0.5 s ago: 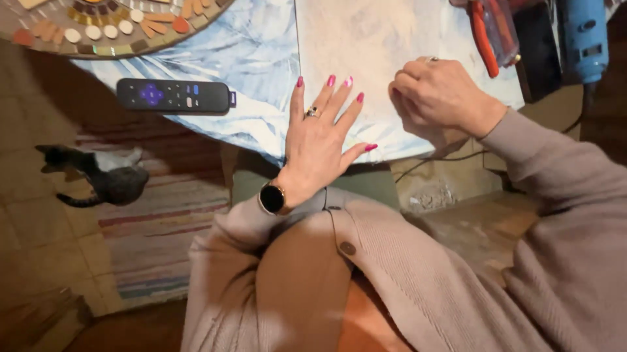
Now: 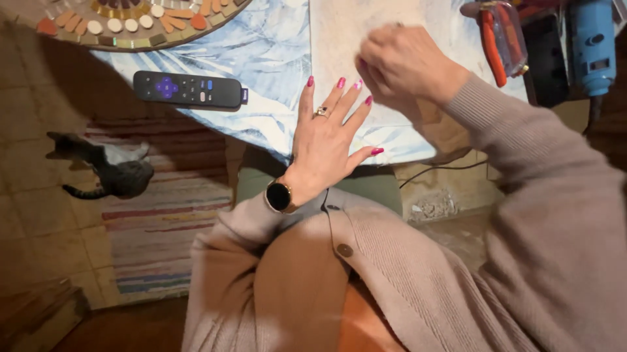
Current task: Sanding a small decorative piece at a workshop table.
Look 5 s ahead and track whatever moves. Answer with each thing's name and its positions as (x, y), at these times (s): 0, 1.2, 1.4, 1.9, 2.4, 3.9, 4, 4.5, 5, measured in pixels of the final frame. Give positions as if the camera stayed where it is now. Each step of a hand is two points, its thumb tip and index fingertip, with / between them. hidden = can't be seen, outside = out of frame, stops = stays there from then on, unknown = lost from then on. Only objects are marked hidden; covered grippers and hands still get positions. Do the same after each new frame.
small round white mosaic tile: hidden (390, 89) (390, 90) hidden hidden hidden (390, 94) (392, 104) hidden
left hand: (375, 146)/(366, 98) (388, 117)/(383, 73) (387, 106)/(394, 79) (387, 107)/(395, 75) (377, 141)/(370, 100) (385, 119)/(388, 71) (385, 117)/(391, 76) (392, 113)/(396, 95) (378, 127)/(378, 88)
right hand: (365, 56)/(378, 59) (396, 90)/(390, 103) (394, 93)/(383, 103) (396, 97)/(389, 103) (361, 64)/(373, 67) (395, 97)/(392, 105) (395, 97)/(388, 106) (398, 101)/(406, 128) (397, 102)/(401, 98)

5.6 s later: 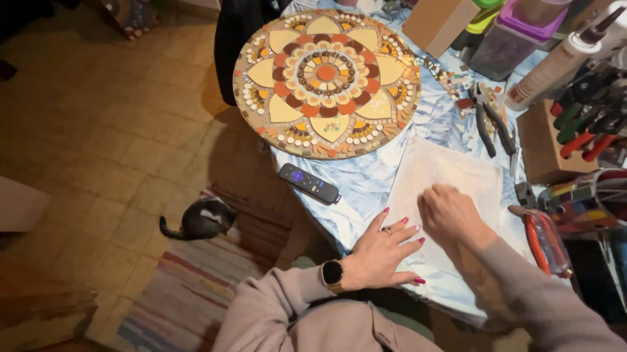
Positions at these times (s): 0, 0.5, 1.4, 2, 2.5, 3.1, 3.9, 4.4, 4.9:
small round white mosaic tile: hidden hidden (453, 229) (457, 232) (455, 235) hidden hidden (444, 239) (443, 240)
left hand: (415, 279)/(418, 242) (415, 279)/(421, 242) (454, 255)/(460, 222) (458, 237)/(465, 228) (456, 238)/(466, 229) (427, 260)/(432, 235) (419, 276)/(423, 242) (443, 256)/(450, 231) (441, 249)/(451, 232)
right hand: (422, 203)/(431, 206) (436, 222)/(442, 224) (459, 233)/(449, 240) (463, 230)/(443, 237) (465, 231)/(445, 240) (453, 236)/(458, 239) (456, 251)/(464, 249) (449, 239)/(443, 258) (449, 239)/(442, 259)

